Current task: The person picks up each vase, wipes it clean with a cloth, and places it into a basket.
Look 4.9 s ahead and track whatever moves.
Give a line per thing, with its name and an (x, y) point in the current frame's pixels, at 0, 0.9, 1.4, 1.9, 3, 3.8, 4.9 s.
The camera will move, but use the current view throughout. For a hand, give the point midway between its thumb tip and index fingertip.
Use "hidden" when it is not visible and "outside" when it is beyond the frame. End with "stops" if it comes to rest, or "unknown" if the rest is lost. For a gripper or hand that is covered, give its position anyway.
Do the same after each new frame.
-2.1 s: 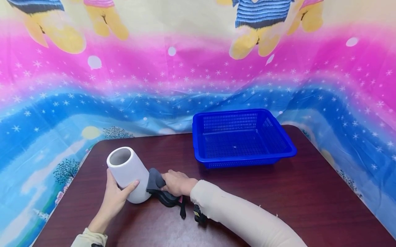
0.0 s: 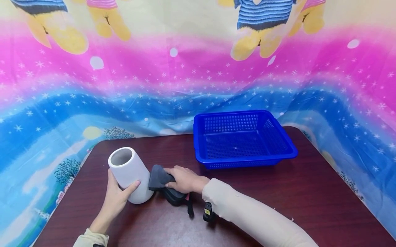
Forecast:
dark gray cloth: (165, 185) (171, 185) (177, 187) (187, 187) (208, 190) (217, 197) hidden
right hand: (165, 178) (170, 180) (175, 181) (185, 182) (205, 186) (212, 196) unknown

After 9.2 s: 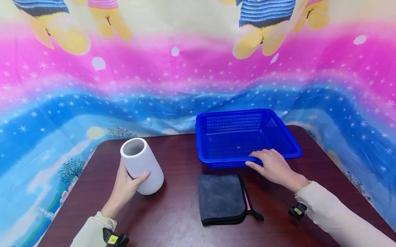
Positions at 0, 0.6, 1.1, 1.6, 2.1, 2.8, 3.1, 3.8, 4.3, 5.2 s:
white ceramic vase: (142, 166) (144, 153) (157, 142) (170, 129) (188, 118) (215, 116) (226, 122) (237, 131) (235, 137) (234, 143)
left hand: (143, 160) (146, 146) (159, 134) (173, 123) (192, 112) (219, 110) (232, 117) (244, 130) (244, 136) (245, 142)

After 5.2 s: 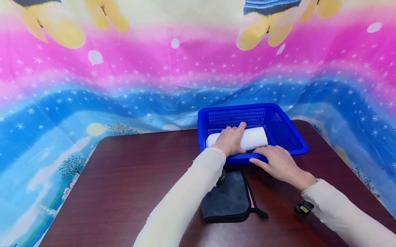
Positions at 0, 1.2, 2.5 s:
left hand: (249, 139) (247, 146) (241, 143)

